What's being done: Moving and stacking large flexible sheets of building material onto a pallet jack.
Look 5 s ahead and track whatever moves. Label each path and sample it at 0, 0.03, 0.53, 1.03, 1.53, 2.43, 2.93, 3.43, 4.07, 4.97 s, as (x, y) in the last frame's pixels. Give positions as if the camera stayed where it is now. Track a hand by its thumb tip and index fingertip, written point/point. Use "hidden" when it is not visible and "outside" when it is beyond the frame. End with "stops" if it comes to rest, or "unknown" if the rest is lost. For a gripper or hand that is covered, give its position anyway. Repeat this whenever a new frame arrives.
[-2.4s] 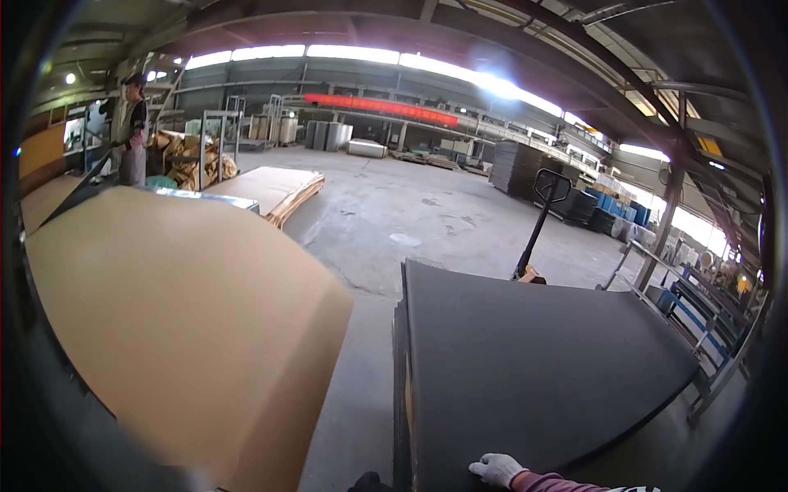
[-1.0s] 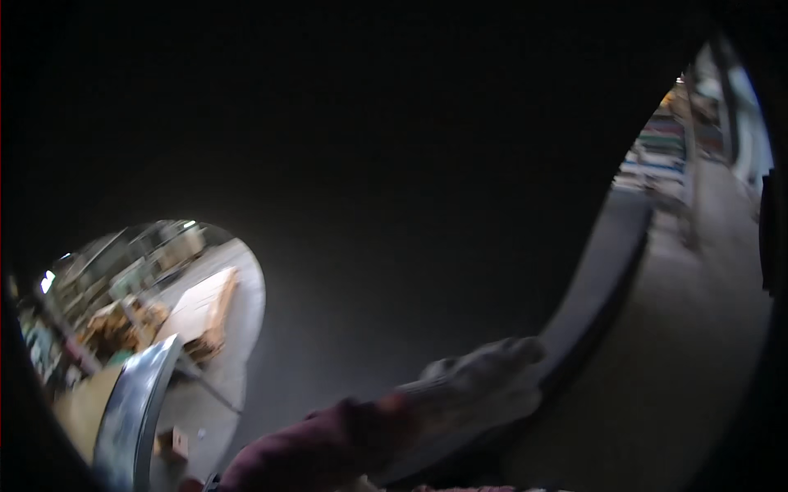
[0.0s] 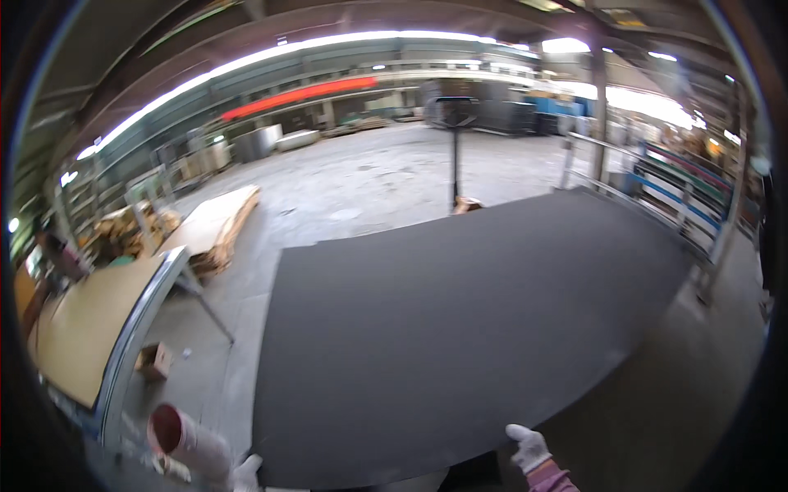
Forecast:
large flexible black sheet with tan backing: (456, 332) (458, 326) (471, 304) (442, 310) (442, 310) (442, 310) hidden hidden hidden hidden
large flexible black sheet with tan backing: (89, 322) (89, 322) (89, 322) (89, 322) (153, 379) (234, 155) (545, 233) (450, 339) (472, 311) (292, 349)
large flexible black sheet with tan backing: hidden hidden hidden (83, 330) (83, 330) (83, 330) (83, 330) (83, 330) (83, 330) (99, 366)
left hand: (257, 458)/(261, 455) (265, 457)/(269, 454) (343, 440)/(334, 434) (239, 472)/(245, 464) (246, 489)/(246, 489) (418, 380)/(419, 315) unknown
right hand: (514, 424)/(501, 423) (521, 418)/(509, 417) (543, 380)/(545, 389) (460, 390)/(470, 396) (407, 432)/(421, 431) (547, 328)/(525, 294) (585, 389)/(579, 396) (582, 412)/(575, 421) (552, 377)/(550, 386) (472, 373)/(480, 375)

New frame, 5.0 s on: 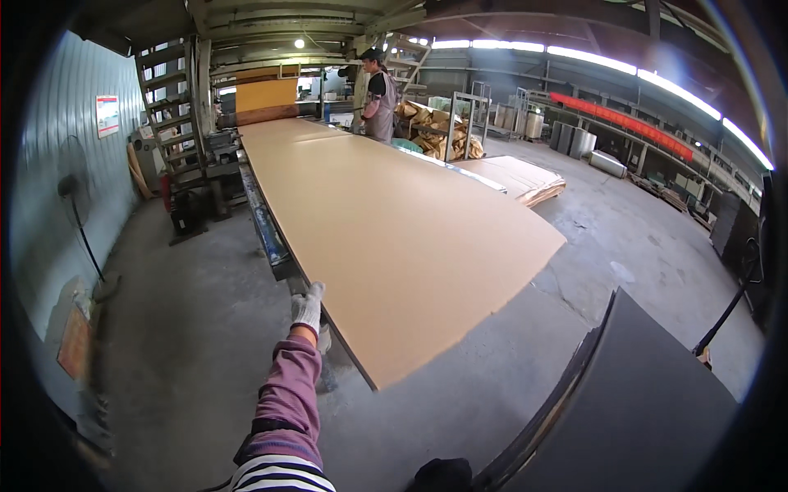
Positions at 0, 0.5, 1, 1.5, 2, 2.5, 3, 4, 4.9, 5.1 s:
large flexible black sheet with tan backing: (388, 228) (425, 259) (447, 262) (546, 272) hidden (648, 461) (642, 449) (657, 448) stops
large flexible black sheet with tan backing: (286, 130) (286, 130) (286, 130) (286, 130) (286, 130) (286, 130) (286, 130) (400, 235) (421, 270) (468, 281)
left hand: (321, 284)/(322, 295) (360, 381)/(359, 380) (326, 330)/(336, 335) (505, 188)/(506, 180) (639, 401)/(655, 348) (415, 336)/(399, 310) (479, 446)/(476, 445) (315, 283)/(323, 288) (306, 291)/(310, 294) (416, 233)/(424, 225)
right hand: outside outside (433, 443)/(466, 413) (471, 434)/(502, 412) outside/(613, 489) outside unknown

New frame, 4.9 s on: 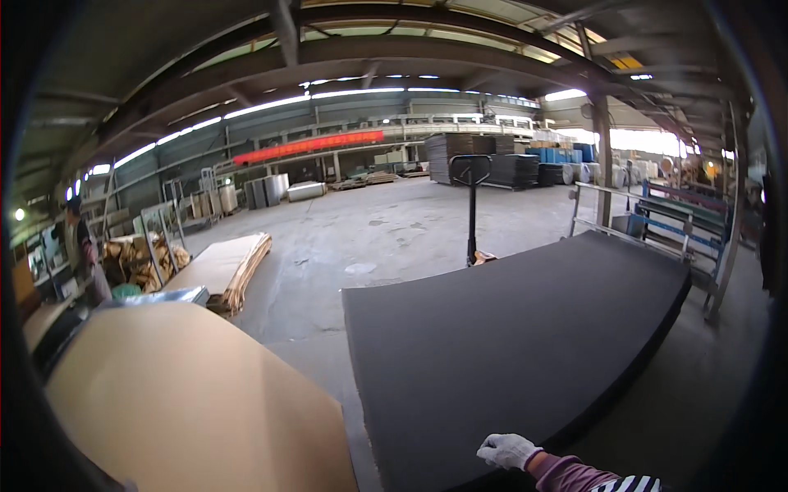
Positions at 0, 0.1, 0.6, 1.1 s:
large flexible black sheet with tan backing: (185, 406) (215, 394) (622, 240) (543, 362)
left hand: (127, 480)/(135, 481) (101, 400)/(110, 388) (417, 480)/(410, 459) unknown
right hand: (478, 453)/(483, 455) (496, 439)/(498, 441) (615, 345)/(605, 346) (595, 438)/(590, 445)

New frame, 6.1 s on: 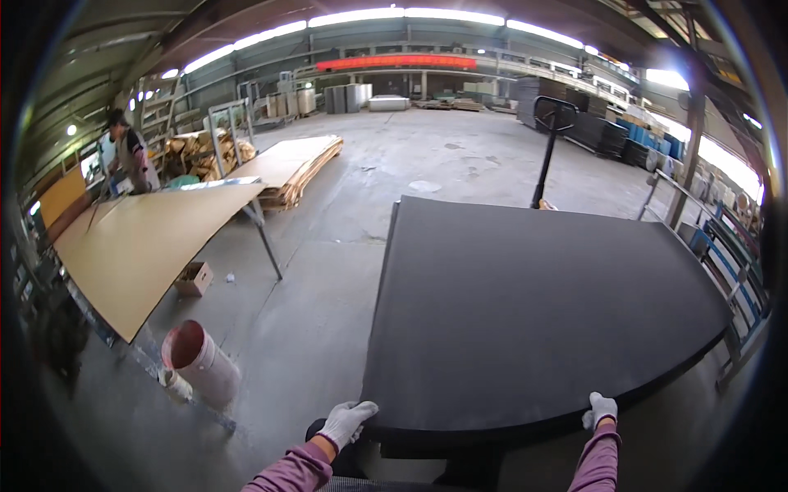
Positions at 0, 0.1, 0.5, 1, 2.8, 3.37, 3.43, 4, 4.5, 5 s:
large flexible black sheet with tan backing: (529, 307) (541, 306) (507, 299) (507, 299) hidden hidden hidden hidden hidden hidden
large flexible black sheet with tan backing: (148, 240) (148, 240) (148, 240) (186, 281) (655, 300) (590, 333) (583, 322) (535, 304) (459, 302) (459, 302)
large flexible black sheet with tan backing: hidden hidden hidden (161, 221) (161, 221) (161, 221) (161, 221) (161, 221) (152, 266) (206, 293)
left hand: (382, 402)/(378, 409) (385, 406)/(381, 414) (177, 388)/(189, 385) (219, 402)/(219, 400) (287, 293)/(300, 257) (270, 398)/(275, 394) (275, 403)/(282, 400) (375, 399)/(364, 389) (158, 347)/(166, 349) (254, 433)/(257, 438)
right hand: (603, 397)/(599, 405) (582, 390)/(582, 397) outside/(245, 488) (366, 418)/(374, 413) (487, 401)/(474, 388) (511, 460)/(499, 456) (526, 457)/(518, 453) (593, 389)/(584, 400) (592, 367)/(593, 384) (423, 414)/(432, 411)

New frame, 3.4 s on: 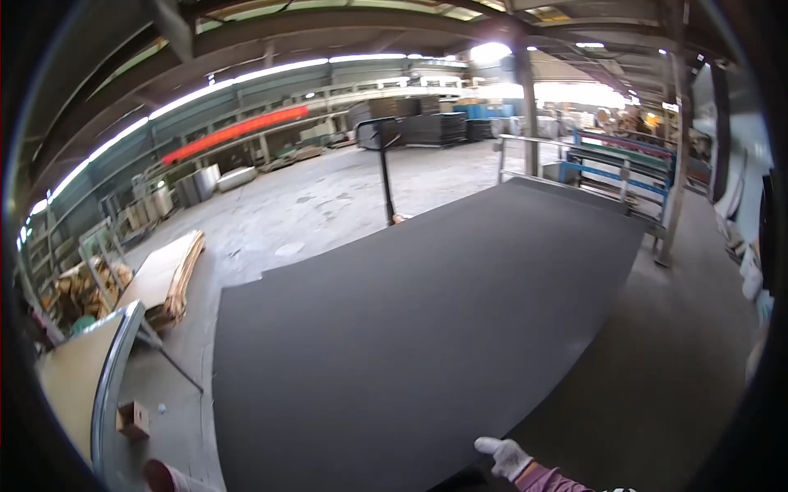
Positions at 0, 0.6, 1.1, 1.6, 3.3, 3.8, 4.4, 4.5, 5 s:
large flexible black sheet with tan backing: (425, 320) (399, 317) (307, 354) (307, 354) hidden hidden hidden hidden hidden
large flexible black sheet with tan backing: (74, 375) (74, 375) (86, 417) (140, 430) (425, 313) (409, 321) (365, 327) (353, 331) (353, 331)
large flexible black sheet with tan backing: hidden hidden (61, 384) (61, 384) (61, 384) (61, 384) (61, 384) (61, 384) (87, 425)
left hand: outside (317, 461)/(306, 458) outside outside (148, 395)/(150, 398) (294, 456)/(288, 442) (306, 449)/(310, 447) (275, 477)/(285, 473) (142, 487)/outside
right hand: (480, 442)/(474, 442) (512, 352)/(512, 364) (484, 342)/(494, 354) (351, 455)/(359, 449) (454, 390)/(437, 392) (522, 365)/(523, 369) (402, 399)/(408, 400) (349, 426)/(356, 423) (347, 433)/(354, 431)

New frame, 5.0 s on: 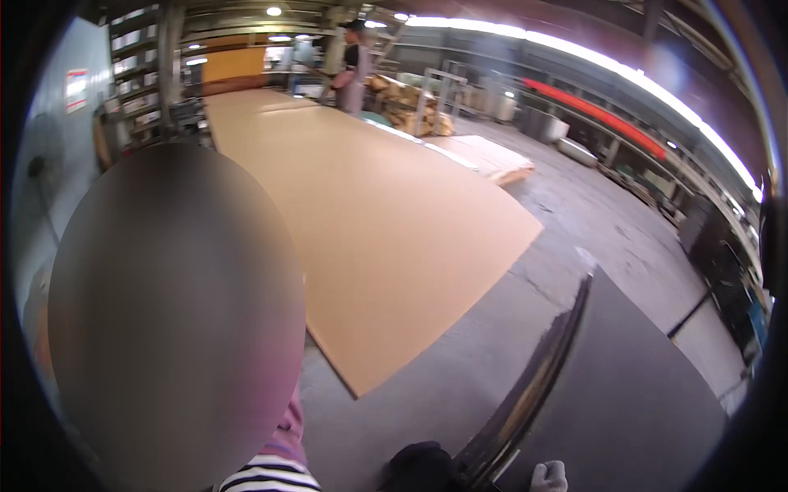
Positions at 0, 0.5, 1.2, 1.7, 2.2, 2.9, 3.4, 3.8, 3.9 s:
large flexible black sheet with tan backing: (376, 221) (413, 242) (674, 339) hidden hidden (641, 433) (623, 421) stops
left hand: (300, 274)/(297, 281) (272, 357)/(272, 361) (542, 180)/(539, 150) (636, 416)/(669, 363) (463, 304)/(458, 307) (497, 459)/(487, 439) outside/(623, 490) (344, 375)/(364, 351) (312, 325)/(331, 311)
right hand: (544, 464)/(545, 467) (508, 443)/(519, 434) (451, 425)/(479, 396) (628, 486)/(625, 480) outside outside outside (589, 465)/(588, 468) (590, 465)/(588, 467)

